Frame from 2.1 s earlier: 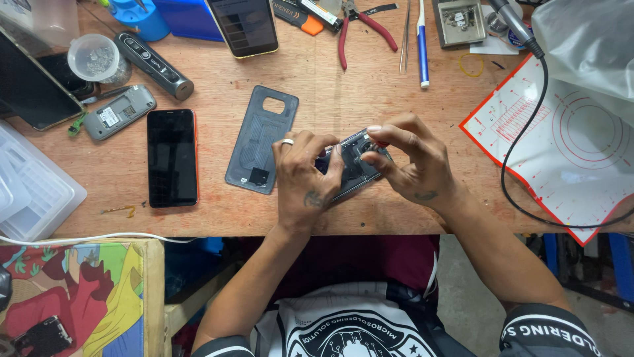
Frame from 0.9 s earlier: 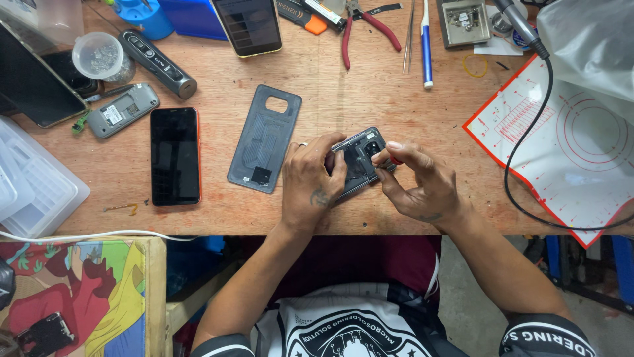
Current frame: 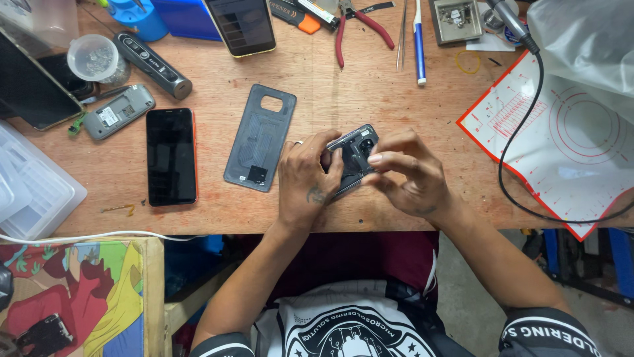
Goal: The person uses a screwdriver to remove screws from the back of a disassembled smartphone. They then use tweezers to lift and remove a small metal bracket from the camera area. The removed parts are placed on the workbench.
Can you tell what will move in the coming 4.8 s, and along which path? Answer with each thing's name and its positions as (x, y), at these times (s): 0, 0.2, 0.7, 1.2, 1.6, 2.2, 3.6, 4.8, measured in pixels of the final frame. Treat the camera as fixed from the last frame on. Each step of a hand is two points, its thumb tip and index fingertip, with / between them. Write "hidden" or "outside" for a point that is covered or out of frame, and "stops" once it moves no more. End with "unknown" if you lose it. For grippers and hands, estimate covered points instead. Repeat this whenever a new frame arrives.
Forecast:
red-capped precision screwdriver: (376, 167) (382, 159) (383, 164) (388, 158) (389, 157) (387, 155) (398, 162) (405, 159)
right hand: (367, 176)/(374, 154) (376, 170)/(380, 147) (374, 173)/(385, 149) (380, 169)/(385, 142) (377, 170)/(386, 143) (378, 164)/(390, 134) (397, 167)/(402, 149) (396, 171)/(410, 148)

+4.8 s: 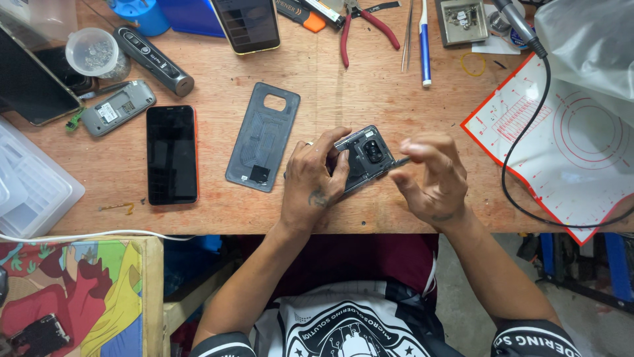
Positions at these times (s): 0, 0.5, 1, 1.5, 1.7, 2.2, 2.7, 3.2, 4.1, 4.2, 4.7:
red-capped precision screwdriver: (407, 160) (411, 161) (412, 158) (410, 157) (419, 153) (423, 149) (420, 150) (415, 155) stops
right hand: (398, 172)/(412, 149) (398, 165)/(411, 143) (405, 167)/(416, 143) (394, 167)/(415, 138) (406, 161)/(434, 132) (414, 153)/(439, 125) (405, 153)/(433, 131) (399, 158)/(414, 142) (404, 158)/(417, 141) (413, 157)/(423, 137) (409, 162)/(423, 142)

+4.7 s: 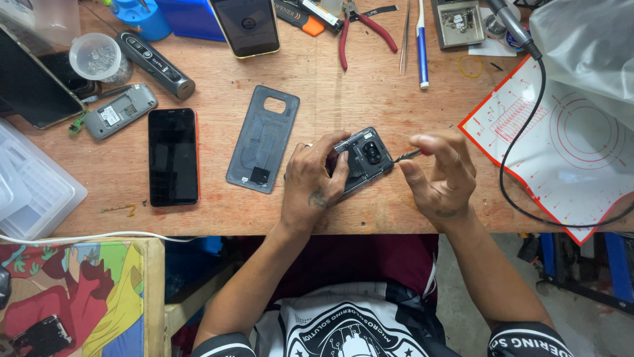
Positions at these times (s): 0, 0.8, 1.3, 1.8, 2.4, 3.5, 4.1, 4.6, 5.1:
red-capped precision screwdriver: (414, 154) (414, 155) (416, 150) (418, 143) (406, 142) (411, 140) stops
right hand: (409, 162)/(423, 142) (403, 158)/(420, 138) (409, 160)/(423, 134) (408, 151)/(433, 125) (388, 151)/(405, 128) (401, 150)/(414, 127) (408, 146)/(421, 121) (402, 145)/(418, 123) (410, 141)/(425, 117)

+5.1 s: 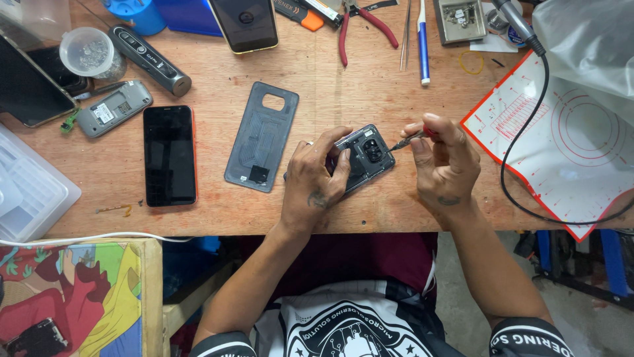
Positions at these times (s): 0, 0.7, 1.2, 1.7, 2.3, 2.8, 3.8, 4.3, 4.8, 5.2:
red-capped precision screwdriver: (413, 137) (415, 140) (415, 139) (417, 142) (425, 140) (424, 144) (421, 136) (373, 122) (369, 120) (367, 120)
left hand: (348, 154)/(350, 129) (348, 154)/(351, 132) (347, 154)/(351, 135) (348, 152)/(354, 136) (360, 156)/(356, 141) (369, 160)/(365, 154) (345, 157)/(325, 128) (357, 165)/(341, 139) (359, 166)/(337, 132) (358, 167)/(337, 133)
right hand: (409, 140)/(424, 115) (403, 146)/(425, 120) (406, 147)/(425, 121) (407, 149)/(436, 120) (416, 146)/(451, 113) (419, 148)/(460, 115) (411, 145)/(449, 109) (366, 133)/(378, 99) (362, 130)/(372, 96) (360, 130)/(367, 94)

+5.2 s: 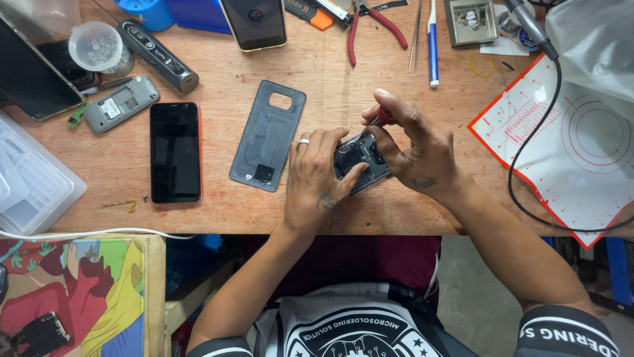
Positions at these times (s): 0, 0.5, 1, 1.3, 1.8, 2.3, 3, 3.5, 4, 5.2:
red-capped precision screwdriver: (376, 120) (373, 115) (363, 122) (365, 122) (365, 124) (366, 126) (406, 115) (428, 115) stops
left hand: (366, 167)/(345, 132) (366, 167)/(347, 132) (367, 168)/(346, 133) (366, 168)/(347, 133) (367, 169)/(347, 134) (366, 168)/(346, 134) (355, 143)/(350, 145) (353, 141)/(348, 142) (344, 143)/(349, 135) (354, 138)/(346, 141)
right hand: (369, 130)/(377, 95) (367, 130)/(374, 95) (364, 135)/(372, 103) (365, 134)/(373, 103) (363, 128)/(374, 95) (365, 134)/(372, 98) (390, 113)/(410, 75) (393, 111)/(408, 77) (393, 113)/(408, 80) (383, 123)/(399, 88)

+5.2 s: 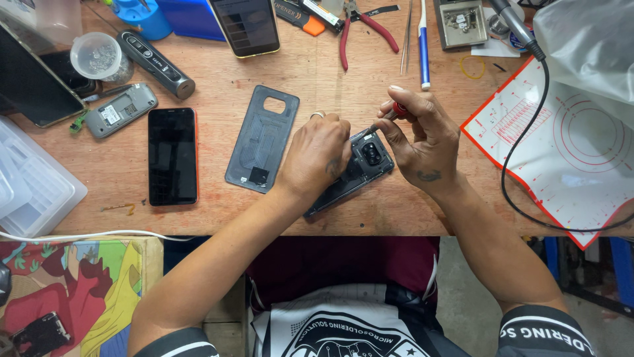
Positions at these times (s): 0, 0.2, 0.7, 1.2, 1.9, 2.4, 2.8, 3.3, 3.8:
red-capped precision screwdriver: (387, 117) (386, 119) (382, 109) (371, 59) stops
metal tweezers: (406, 38) (406, 38) (406, 38) (407, 36) (432, 117) (425, 114) (424, 113) stops
left hand: (349, 140)/(341, 143) (349, 140)/(340, 141) (372, 192)/(343, 144) stops
right hand: (376, 125)/(390, 90) (384, 120)/(398, 93) (390, 112)/(404, 103) (410, 48)/(418, 34) (406, 131)/(407, 126) (396, 130)/(397, 125) (395, 127)/(394, 123) stops

